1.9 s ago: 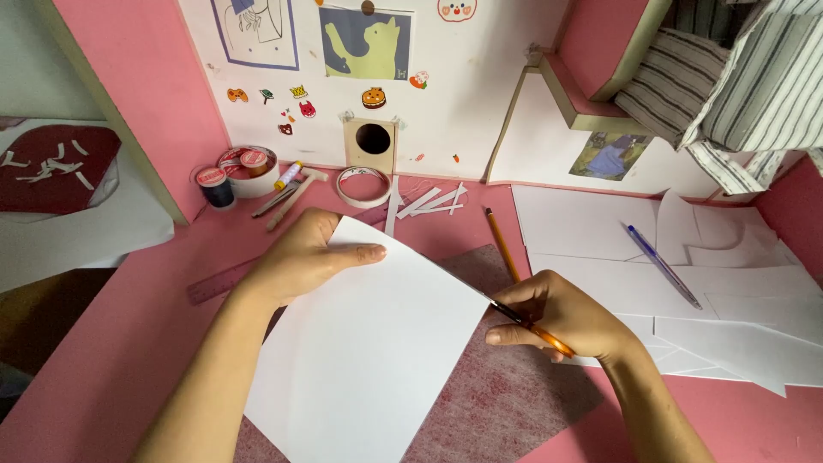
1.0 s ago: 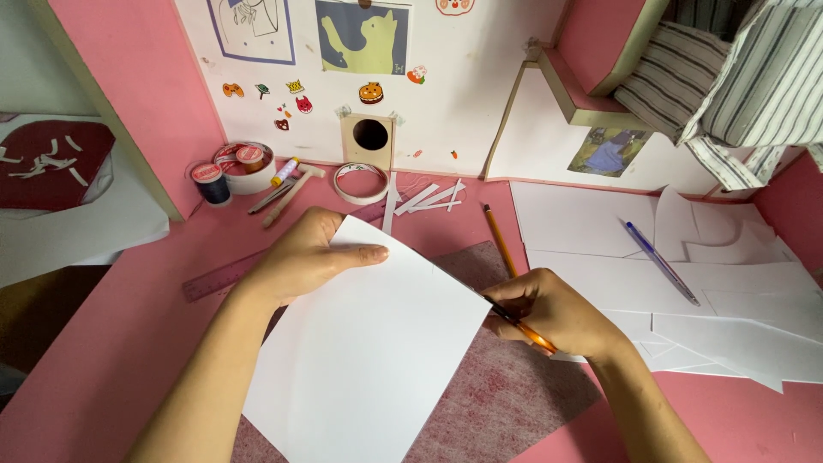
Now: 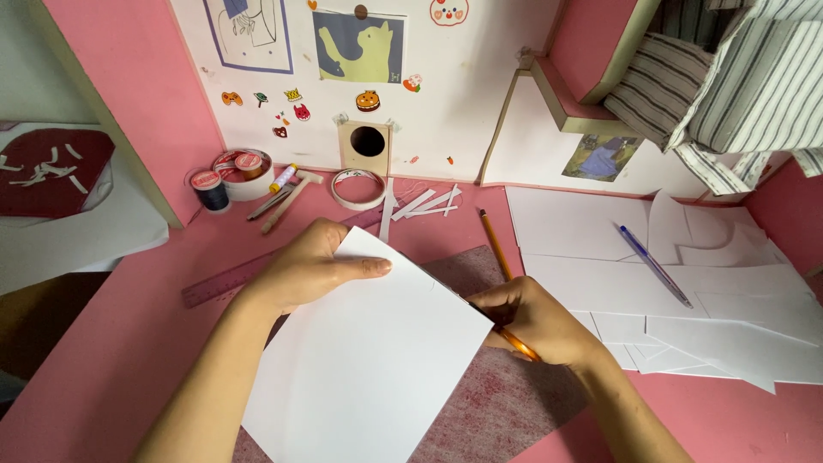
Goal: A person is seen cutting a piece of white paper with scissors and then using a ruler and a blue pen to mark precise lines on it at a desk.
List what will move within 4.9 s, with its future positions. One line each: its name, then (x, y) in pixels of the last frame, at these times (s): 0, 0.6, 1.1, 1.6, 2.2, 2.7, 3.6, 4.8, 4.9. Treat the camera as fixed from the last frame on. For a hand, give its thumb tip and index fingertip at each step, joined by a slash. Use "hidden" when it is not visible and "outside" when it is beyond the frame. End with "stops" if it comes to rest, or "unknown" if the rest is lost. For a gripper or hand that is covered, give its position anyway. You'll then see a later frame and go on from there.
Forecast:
white paper sheet: (361, 356) (362, 358) (362, 359) (361, 356) (348, 399) (355, 416) (341, 422) (356, 396) (356, 396)
orange-handled scissors: (491, 323) (491, 322) (486, 321) (486, 322) (489, 268) (500, 262) stops
left hand: (375, 270)/(364, 274) (382, 270)/(371, 274) (379, 270)/(365, 274) (382, 268)/(371, 272) (402, 339)/(397, 296) (417, 306)/(406, 312) (423, 382)/(429, 392) (439, 229)/(429, 185) (421, 273)/(430, 205)
right hand: (472, 341)/(447, 319) (470, 341)/(448, 317) (470, 343)/(452, 317) (467, 340)/(450, 312) (461, 271)/(468, 272) (473, 262)/(477, 273) (480, 264)/(486, 277) (475, 264)/(478, 280) (473, 263)/(482, 282)

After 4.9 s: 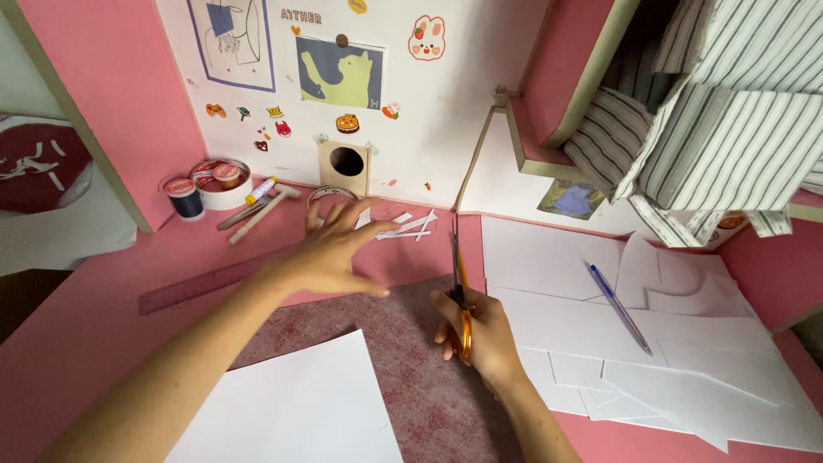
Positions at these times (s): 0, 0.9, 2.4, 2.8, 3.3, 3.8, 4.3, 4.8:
white paper sheet: (296, 418) (292, 457) (371, 393) (369, 366) (392, 287) (324, 187) (302, 176) (311, 188)
orange-handled scissors: (459, 293) (456, 292) (469, 297) (477, 294) (515, 288) (469, 292) (439, 313) (437, 314)
long white paper strip: (364, 219) (364, 219) (356, 213) (345, 230) hidden hidden hidden hidden
left hand: (383, 297)/(399, 231) (385, 448)/(390, 415) (370, 242)/(384, 225) (324, 326)/(329, 304) (316, 252)/(340, 259) (293, 222)/(262, 259) (271, 210)/(237, 248) (273, 217)/(243, 260)
right hand: (432, 293)/(441, 313) (430, 298)/(437, 316) (446, 287)/(438, 317) (440, 289)/(451, 288) (459, 290)/(478, 276) (441, 301)/(446, 294) (410, 331)/(415, 325) (408, 326)/(419, 330)

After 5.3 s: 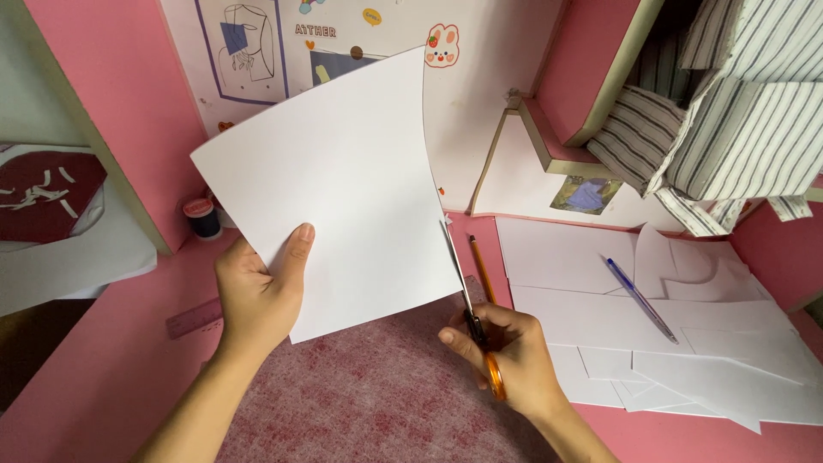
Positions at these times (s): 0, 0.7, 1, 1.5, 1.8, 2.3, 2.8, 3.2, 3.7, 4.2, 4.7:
white paper sheet: (341, 199) (338, 191) (335, 191) (329, 185) (328, 183) (334, 184) (331, 183) (329, 181) (335, 189) (343, 195) (344, 196)
left hand: (306, 231)/(305, 245) (343, 252)/(320, 227) (341, 251)/(322, 231) (341, 249)/(321, 231) (339, 248)/(319, 228) (339, 248)/(320, 230) (338, 248)/(317, 227) (338, 249)/(317, 226) (341, 253)/(323, 232) (348, 257)/(332, 236) (348, 255)/(332, 232)

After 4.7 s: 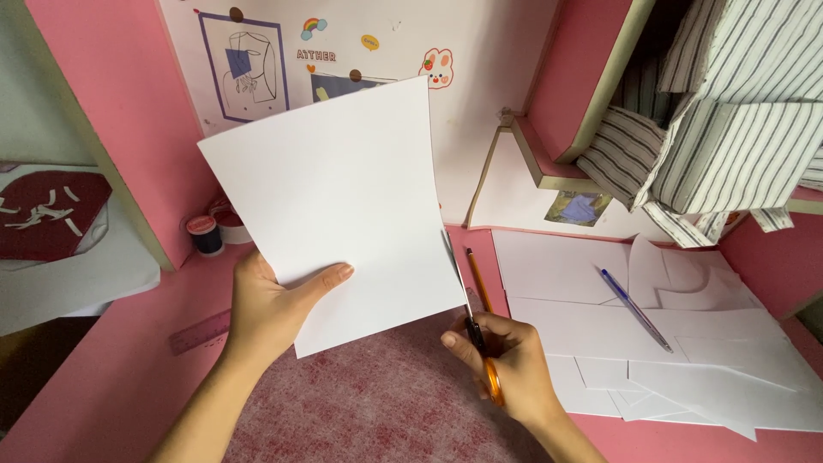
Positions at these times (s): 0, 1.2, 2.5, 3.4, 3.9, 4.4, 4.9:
white paper sheet: (345, 212) (358, 226) (414, 308) (423, 360) (414, 335) (418, 347) (434, 314)
orange-handled scissors: (472, 323) (474, 325) (512, 289) (487, 308) (487, 322) (491, 316) (531, 299)
grey-green fabric piece: hidden hidden (240, 278) outside hidden hidden hidden
left hand: (349, 269)/(333, 247) (358, 279)/(344, 257) (384, 307)/(388, 280) (137, 3)/outside unknown
right hand: (444, 337)/(449, 342) (453, 331)/(460, 353) (479, 306)/(481, 292) (460, 326)/(471, 324) (459, 335)/(469, 331) (463, 332)/(469, 323) (500, 304)/(512, 275)

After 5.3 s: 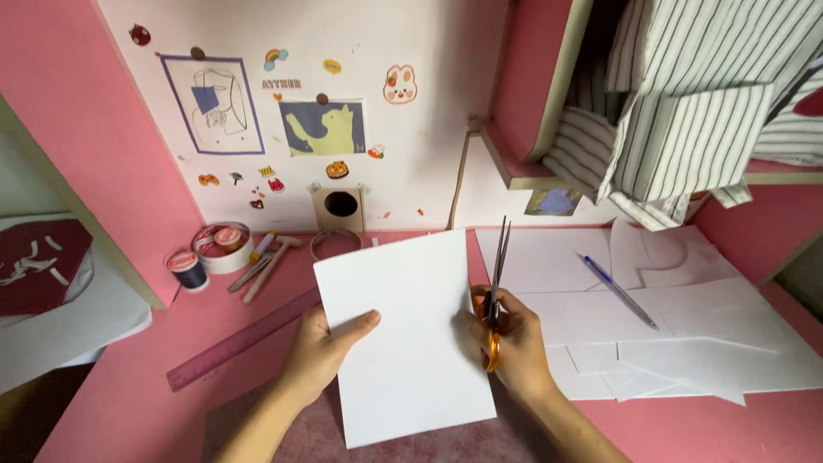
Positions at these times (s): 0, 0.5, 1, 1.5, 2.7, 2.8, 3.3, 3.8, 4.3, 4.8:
white paper sheet: (404, 334) (370, 291) (349, 272) (347, 275) (349, 270) (348, 270) stops
orange-handled scissors: (492, 304) (493, 301) (494, 299) (469, 333) (468, 331) (468, 332) stops
left hand: (375, 317)/(380, 307) (363, 306)/(348, 310) (322, 288)/(319, 280) (333, 300)/(316, 304) (333, 301)/(304, 319) (332, 301)/(309, 314) (330, 299)/(304, 316) (331, 301)/(309, 313) stops
right hand: (462, 317)/(467, 301) (456, 315)/(458, 299) (463, 315)/(457, 314) (441, 353)/(434, 338) (450, 354)/(443, 351) (448, 354)/(439, 345) (442, 353)/(446, 352) (438, 354)/(444, 354) (451, 360)/(438, 348) (457, 365)/(436, 343)

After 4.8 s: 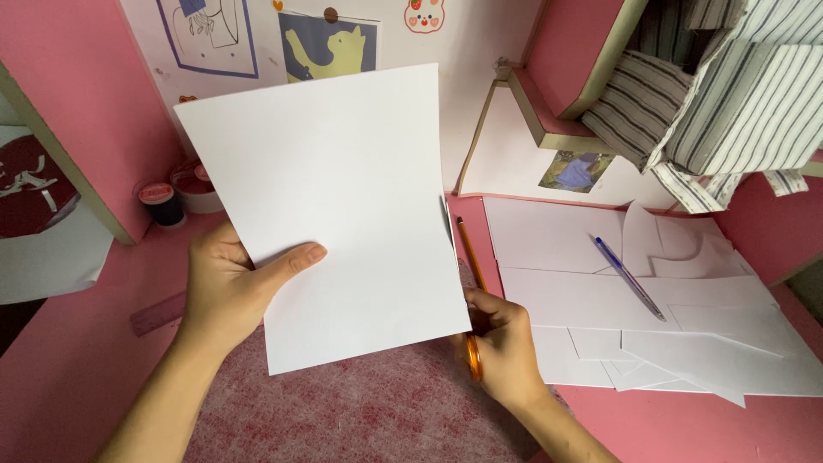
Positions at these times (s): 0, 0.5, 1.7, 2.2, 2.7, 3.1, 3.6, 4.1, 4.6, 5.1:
white paper sheet: (338, 216) (359, 235) (357, 240) (358, 242) (360, 245) (367, 256) (365, 255) (360, 261) (368, 269) (373, 276)
left hand: (320, 251)/(295, 258) (333, 261)/(316, 244) (333, 264)/(320, 242) (334, 266)/(323, 249) (336, 268)/(327, 248) (343, 277)/(340, 252) (343, 277)/(340, 254) (343, 260)/(340, 249) (351, 267)/(348, 258) (354, 271)/(353, 257)
right hand: (456, 336)/(435, 311) (434, 326)/(434, 299) (432, 330)/(434, 297) (443, 324)/(435, 305) (437, 326)/(435, 310) (442, 320)/(436, 306) (448, 319)/(444, 316) (434, 326)/(429, 313) (434, 319)/(430, 297) (445, 313)/(438, 309)

